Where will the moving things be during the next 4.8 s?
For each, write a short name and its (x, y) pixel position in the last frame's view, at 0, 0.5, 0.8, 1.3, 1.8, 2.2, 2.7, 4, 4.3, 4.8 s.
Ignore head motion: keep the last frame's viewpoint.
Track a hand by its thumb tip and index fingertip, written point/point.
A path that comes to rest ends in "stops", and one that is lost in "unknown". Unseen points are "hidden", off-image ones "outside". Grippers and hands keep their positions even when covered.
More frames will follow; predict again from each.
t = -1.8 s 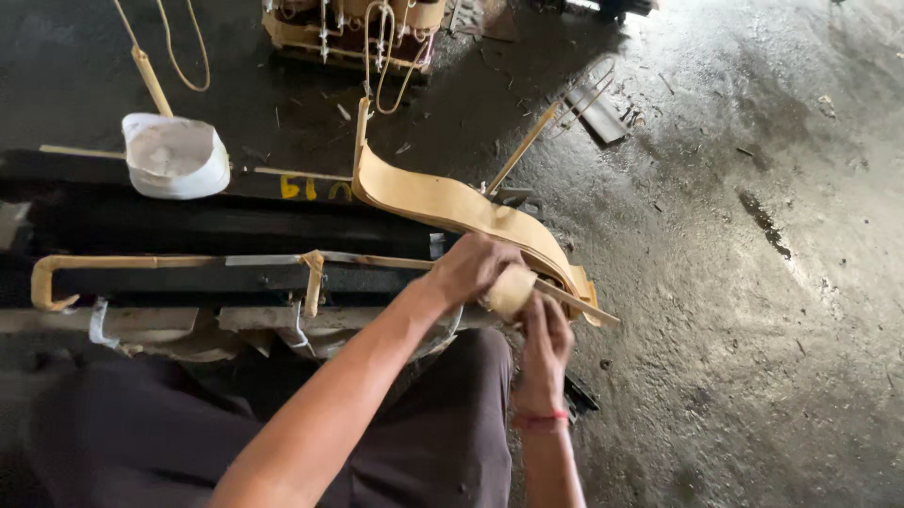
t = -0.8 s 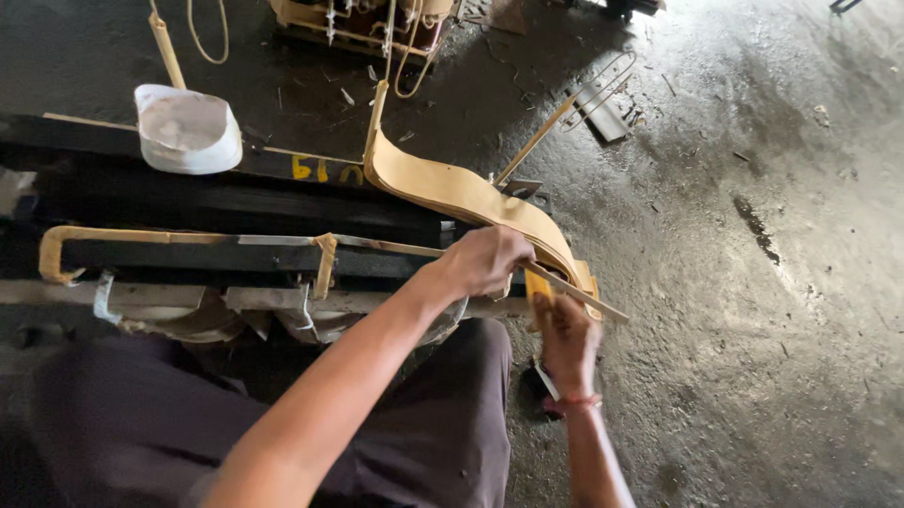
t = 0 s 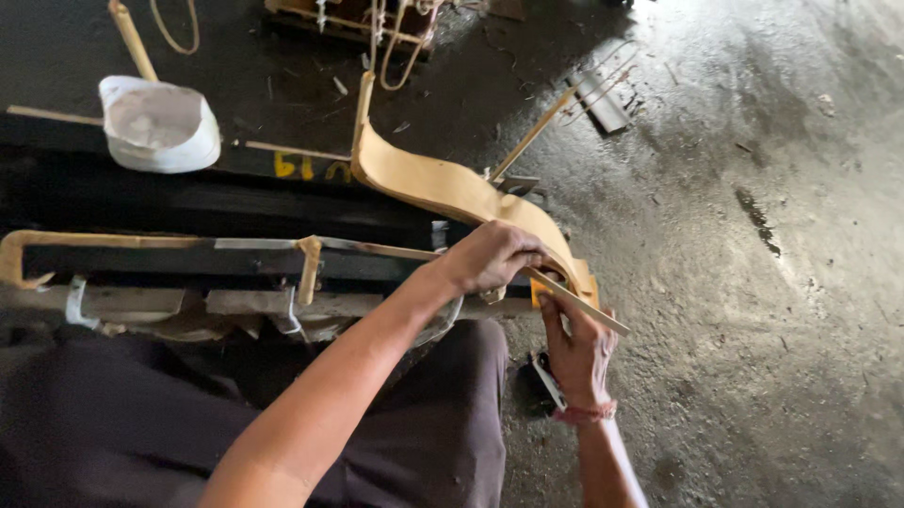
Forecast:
short tan paper strip: (542, 289) (637, 305) (609, 291) (573, 273) (562, 289) (560, 284) (557, 285) (568, 276) (575, 283) (571, 267)
left hand: (539, 258)/(541, 261) (506, 230)/(516, 229) (515, 241)/(522, 245) (552, 254)/(551, 262) (563, 277)/(565, 274) (557, 275)/(562, 271) (556, 274)/(564, 273) (551, 272)/(573, 257) (562, 277)/(574, 255) (560, 268)/(566, 273)
right hand: (547, 291)/(552, 283) (467, 251)/(485, 226) (234, 193)/(241, 164) (320, 251)/(333, 202) (563, 337)/(583, 314) (542, 311)/(571, 288) (558, 301)/(568, 280) (579, 284)/(580, 278) (578, 294)/(583, 284) (571, 261)/(584, 270)

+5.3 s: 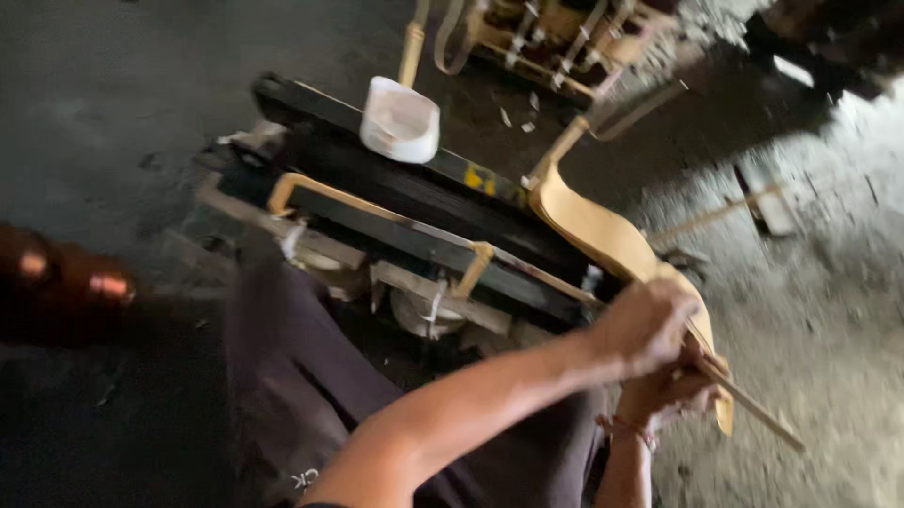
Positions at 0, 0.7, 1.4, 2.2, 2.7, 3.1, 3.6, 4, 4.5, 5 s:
short tan paper strip: (702, 361) (672, 336) stops
long tan paper strip: (624, 243) (624, 243) (610, 238) (558, 290) (502, 345) (526, 398) (497, 407) (466, 394) (463, 384) (453, 399)
left hand: (675, 347)/(690, 335) (563, 309)/(554, 315) (550, 197)/(531, 200) (539, 404)/(561, 347) (469, 328)/(460, 256) (523, 432)/(544, 313) (554, 337)/(577, 330) (532, 314)/(560, 315) (522, 305)/(551, 309) (528, 314)/(545, 321)
right hand: (667, 330)/(671, 334) (629, 440)/(629, 457) (611, 437)/(622, 451) unknown

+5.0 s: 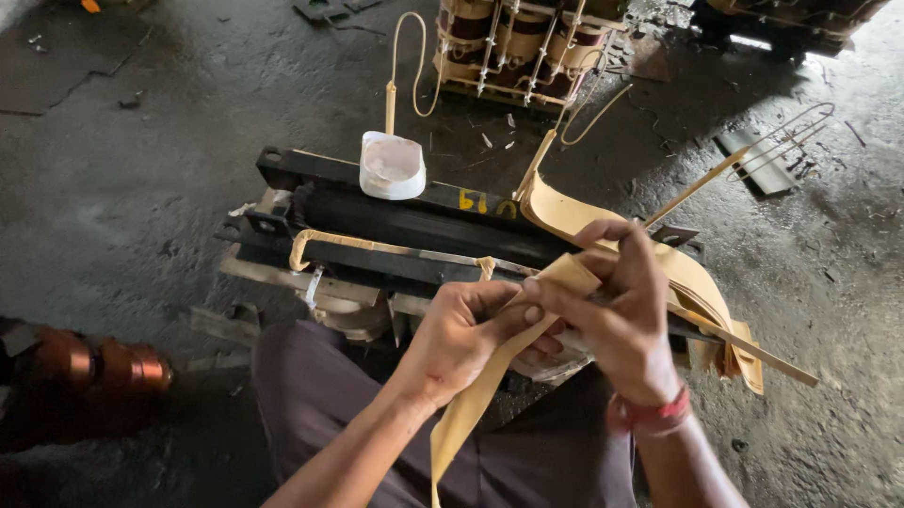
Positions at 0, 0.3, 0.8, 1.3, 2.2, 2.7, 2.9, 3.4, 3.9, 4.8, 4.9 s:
long tan paper strip: (476, 388) (479, 392) (491, 359) (501, 311) (568, 256) (443, 325) (418, 325) (352, 356) (381, 342) (432, 336) (434, 335)
left hand: (534, 303)/(552, 311) (537, 300)/(558, 310) (501, 292)/(540, 317) (489, 308)/(523, 326) (460, 348)/(468, 372) (423, 340)/(418, 306) (410, 332)/(418, 321) (340, 346)/(357, 332) (360, 315)/(382, 297) (388, 209)/(379, 214) (393, 208)/(387, 213)
right hand: (557, 277)/(587, 221) (571, 254)/(605, 203) (577, 177)/(616, 137) (587, 138)/(631, 106) (578, 189)/(612, 148) (417, 301)/(421, 242) (402, 239)/(407, 189) (406, 206)/(412, 180) (422, 302)/(393, 271) (418, 278)/(412, 284) (412, 267)/(406, 271)

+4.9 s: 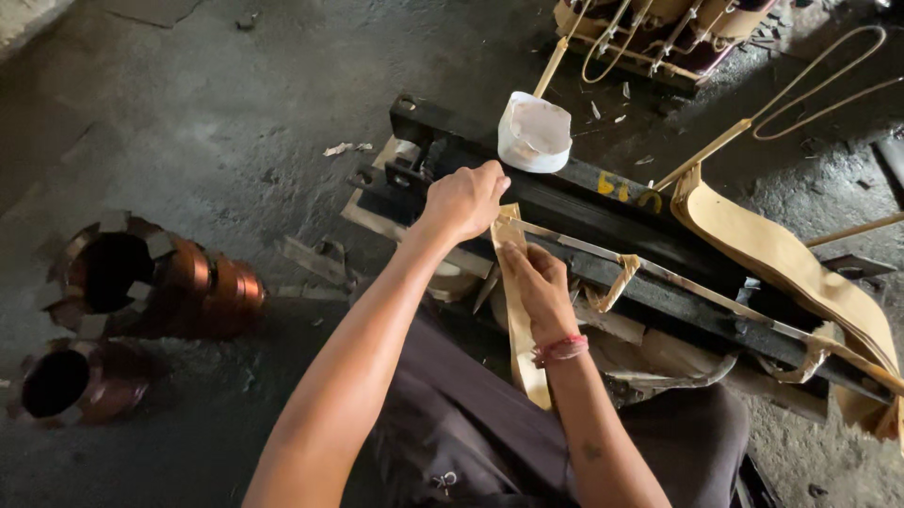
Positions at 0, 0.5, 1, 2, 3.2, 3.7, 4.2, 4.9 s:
long tan paper strip: (520, 325) (508, 314) (657, 311) (575, 205) (530, 329) (515, 360) (526, 333) (509, 389)
left hand: (504, 180)/(494, 183) (509, 215)/(508, 210) (517, 207)/(505, 205) (473, 238)/(477, 230) (568, 413)/(593, 417) (503, 298)/(514, 307) (502, 486)/(507, 494) (507, 219)/(509, 218)
right hand: (509, 249)/(500, 250) (509, 259)/(496, 268) (681, 240)/(610, 224) (507, 296)/(511, 283) outside outside (572, 310)/(554, 304) (516, 283)/(501, 297)

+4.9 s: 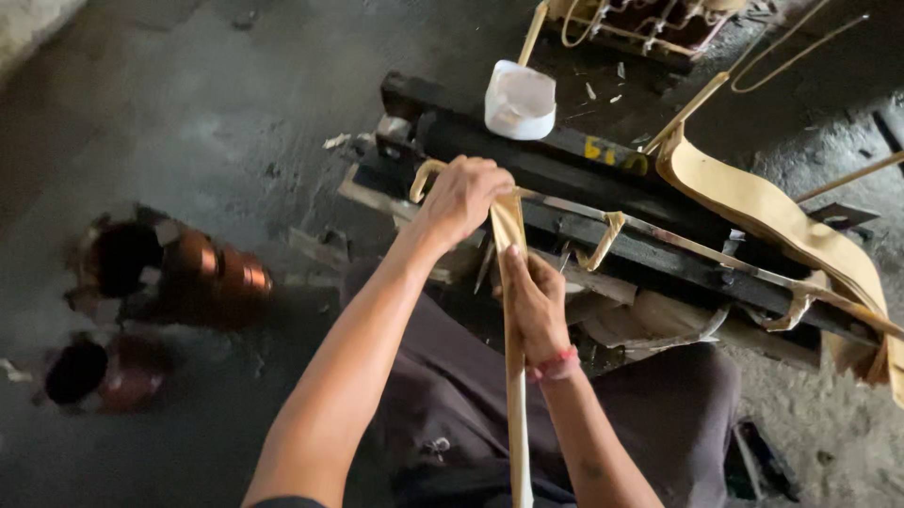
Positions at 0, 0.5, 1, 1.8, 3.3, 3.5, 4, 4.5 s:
long tan paper strip: (514, 353) (653, 313) (609, 175) (549, 315) (541, 319) (542, 321) (538, 304) (537, 324)
right hand: (515, 247)/(501, 264) (621, 221)/(581, 225) (518, 250)/(536, 251) (519, 131)/(533, 121) (551, 216)/(570, 208) (544, 152)/(553, 143) (506, 144)/(521, 129) (604, 227)/(618, 223)

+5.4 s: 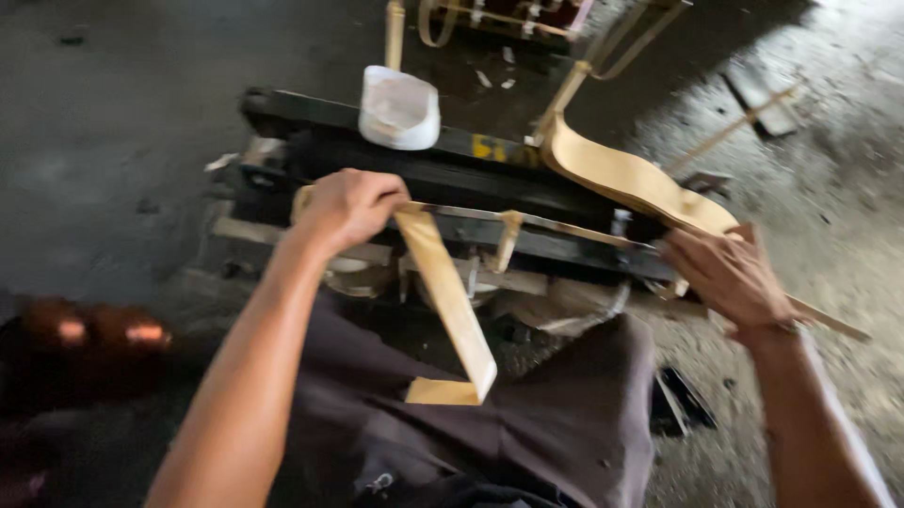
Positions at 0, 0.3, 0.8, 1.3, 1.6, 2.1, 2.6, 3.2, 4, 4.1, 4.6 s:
long tan paper strip: (462, 325) (474, 332) (490, 341) (533, 170) (513, 216) (512, 170) (501, 242) (485, 211) (466, 260) (469, 271) (508, 157)
left hand: (402, 198)/(402, 198) (426, 197)/(418, 202) (421, 233)/(428, 199) (422, 213)/(404, 230) (429, 193)/(416, 199) (430, 208)/(416, 218) (434, 216)/(422, 206) (448, 216)/(428, 234) (426, 213)/(439, 198) (425, 237)/(443, 211) (462, 206)/(432, 229)
right hand: (660, 251)/(672, 249) (606, 264)/(619, 235) (477, 250)/(457, 268) (463, 245)/(472, 233) (439, 268)/(459, 269) (509, 272)/(492, 267) (446, 279)/(468, 280) (502, 264)/(489, 252) (466, 299)/(481, 293) (483, 302)/(504, 303) (461, 250)/(486, 202)

